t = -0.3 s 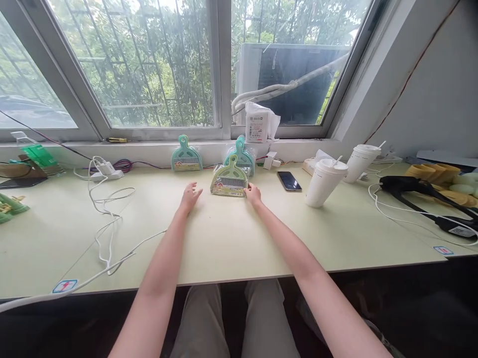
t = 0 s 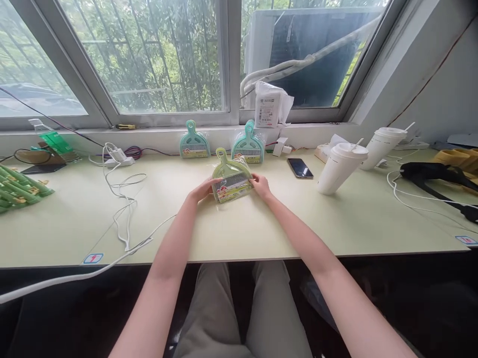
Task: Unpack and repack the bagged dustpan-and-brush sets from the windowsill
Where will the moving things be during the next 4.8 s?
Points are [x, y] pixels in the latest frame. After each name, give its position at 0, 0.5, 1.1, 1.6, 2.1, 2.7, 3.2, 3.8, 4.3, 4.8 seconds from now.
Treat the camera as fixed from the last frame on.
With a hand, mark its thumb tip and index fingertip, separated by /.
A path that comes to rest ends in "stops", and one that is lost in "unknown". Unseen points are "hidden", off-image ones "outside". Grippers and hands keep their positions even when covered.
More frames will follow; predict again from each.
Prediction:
light green dustpan: [230, 177] [226, 175] [233, 179] [234, 180] [242, 170] [239, 180] [237, 180] [239, 174] [253, 164] [258, 164]
small green hand brush: [231, 178] [228, 176] [236, 180] [237, 182] [245, 171] [242, 180] [241, 180] [242, 174] [254, 166] [259, 165]
colorful paper label: [233, 189] [234, 184] [246, 184] [249, 181] [258, 175] [253, 178] [252, 179] [254, 174] [263, 174] [267, 172]
clear plastic bag: [231, 180] [228, 177] [234, 179] [236, 179] [244, 167] [237, 176] [232, 177] [238, 169] [246, 160] [252, 157]
left hand: [222, 182]/[223, 181] [219, 178]/[220, 170] [220, 178]/[226, 183] [218, 181]/[219, 184] [216, 178]/[220, 181] [214, 171]/[219, 174] [212, 169]/[215, 175] [226, 190]/[229, 185] [253, 192]/[253, 198] [252, 187]/[249, 192]
right hand: [250, 181]/[246, 176] [242, 184]/[241, 189] [248, 179]/[248, 178] [249, 176]/[250, 175] [259, 169]/[262, 169] [251, 171]/[252, 169] [253, 171]/[254, 168] [257, 170]/[258, 167] [267, 172]/[267, 171] [269, 172]/[273, 175]

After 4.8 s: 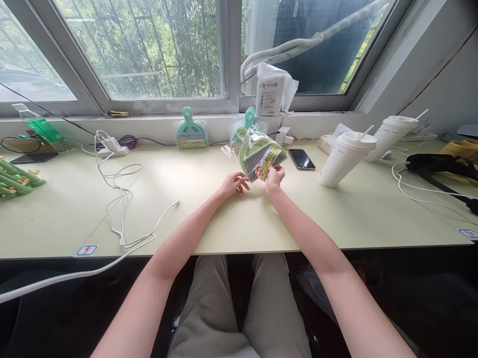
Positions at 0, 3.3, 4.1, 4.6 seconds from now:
light green dustpan: [258, 153] [236, 179] [231, 172] [222, 178]
small green hand brush: [259, 155] [237, 179] [244, 176] [271, 186]
colorful paper label: [267, 162] [285, 168] stops
clear plastic bag: [252, 146] [167, 161] stops
left hand: [251, 177]/[248, 182] [222, 170]/[225, 172] [231, 168]/[227, 163] [206, 173]/[204, 173]
right hand: [269, 162]/[273, 165] [271, 164]/[275, 157] [244, 164]/[249, 168] [261, 177]/[265, 173]

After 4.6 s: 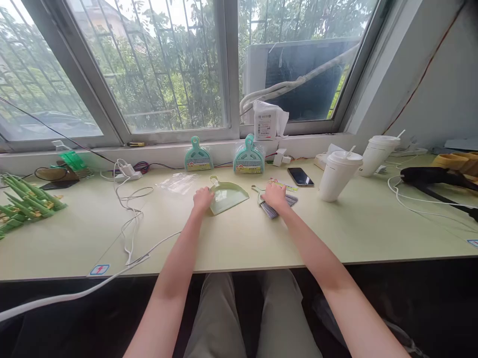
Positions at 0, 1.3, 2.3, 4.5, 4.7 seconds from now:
light green dustpan: [227, 197] [258, 204] [256, 204] hidden [234, 187]
small green hand brush: [273, 203] [256, 200] [254, 201] hidden [235, 188]
colorful paper label: [285, 186] [285, 186] [285, 186] [240, 193] [239, 193]
left hand: [212, 193]/[210, 193] [237, 200]/[237, 191] [237, 202]/[243, 203] unknown
right hand: [263, 194]/[267, 191] [248, 197]/[249, 197] [246, 199]/[247, 199] [236, 199]/[236, 184] [238, 197]/[238, 183]

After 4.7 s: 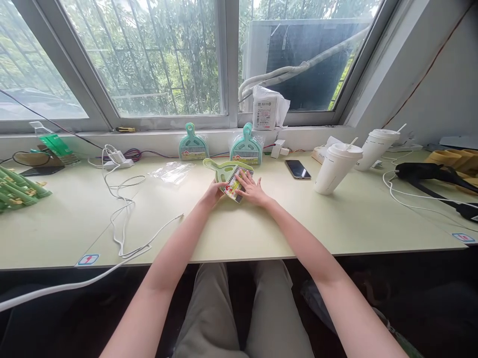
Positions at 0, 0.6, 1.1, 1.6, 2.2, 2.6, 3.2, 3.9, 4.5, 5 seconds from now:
light green dustpan: [230, 178] [230, 178] [231, 176] [235, 174] [240, 177] [231, 190] [232, 181] [233, 168] [238, 167] [247, 164]
small green hand brush: [232, 179] [232, 178] [233, 177] [237, 174] [242, 178] [233, 189] [233, 181] [235, 168] [240, 167] [248, 166]
colorful paper label: [235, 184] [237, 183] [238, 182] [242, 177] [247, 181] [239, 189] [237, 184] [240, 175] [244, 173] [254, 171]
clear plastic bag: [170, 173] [170, 173] [170, 173] [170, 173] [207, 180] [202, 178] [213, 170] [226, 162] [230, 161] [238, 161]
left hand: [229, 183]/[227, 175] [231, 186]/[228, 172] [232, 186]/[230, 174] [211, 175]/[208, 170] [204, 180]/[206, 176] [196, 181]/[196, 183] [214, 179]/[217, 175] [222, 170]/[228, 168] [230, 171]/[234, 170] [225, 168]/[221, 162]
right hand: [234, 188]/[234, 174] [236, 188]/[235, 173] [240, 179]/[236, 179] [245, 179]/[243, 176] [248, 182]/[248, 179] [242, 189]/[240, 187] [240, 185]/[240, 182] [240, 176]/[242, 175] [244, 176]/[248, 172] [251, 173]/[257, 168]

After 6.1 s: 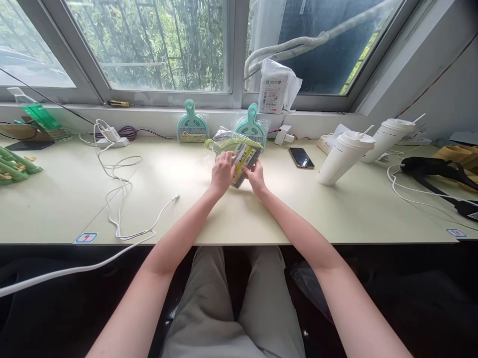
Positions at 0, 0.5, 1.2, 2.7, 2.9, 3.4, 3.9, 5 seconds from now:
light green dustpan: [238, 156] [239, 154] [242, 154] [250, 142] [244, 147] [242, 146] [242, 148] [229, 167]
small green hand brush: [240, 157] [241, 156] [244, 155] [252, 144] [246, 149] [244, 148] [243, 150] [230, 169]
colorful paper label: [243, 161] [245, 160] [247, 161] [255, 151] [250, 157] [247, 156] [246, 158] [231, 167]
clear plastic bag: [235, 150] [235, 148] [238, 148] [246, 143] [241, 148] [240, 147] [240, 148] [229, 166]
left hand: [232, 166]/[236, 156] [235, 165]/[237, 166] [236, 168]/[243, 158] [243, 159]/[246, 156] [239, 157]/[240, 156] [238, 162]/[230, 156] [238, 162]/[229, 157] [222, 168]/[225, 166]
right hand: [240, 164]/[246, 157] [241, 163]/[247, 159] [245, 162]/[250, 159] [256, 155]/[261, 149] [251, 158]/[256, 153] [248, 163]/[251, 155] [248, 163]/[250, 157] [252, 163]/[246, 159]

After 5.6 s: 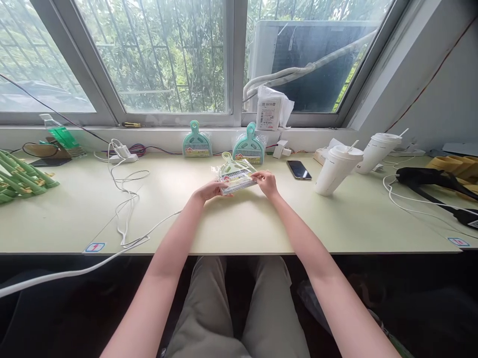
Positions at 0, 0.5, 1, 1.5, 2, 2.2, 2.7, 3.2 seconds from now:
light green dustpan: [235, 177] [238, 176] [231, 164] [203, 159] [195, 144] [195, 144] [194, 144] [195, 140]
small green hand brush: [236, 178] [238, 177] [231, 167] [203, 161] [195, 145] [195, 145] [194, 145] [195, 141]
colorful paper label: [238, 181] [239, 182] [230, 174] [204, 166] [196, 151] [195, 151] [194, 151] [193, 148]
clear plastic bag: [236, 177] [238, 177] [231, 166] [203, 160] [195, 145] [195, 144] [194, 145] [195, 141]
left hand: [228, 187]/[233, 181] [229, 183]/[232, 177] [216, 173]/[216, 172] [193, 166]/[192, 168] [186, 154]/[181, 150] [187, 154]/[183, 151] [185, 151]/[180, 149] [177, 151]/[179, 147]
right hand: [252, 177]/[250, 177] [249, 181]/[252, 176] [244, 178]/[250, 173] [221, 172]/[217, 164] [209, 155]/[211, 143] [208, 154]/[211, 142] [208, 152]/[210, 139] [209, 156]/[201, 146]

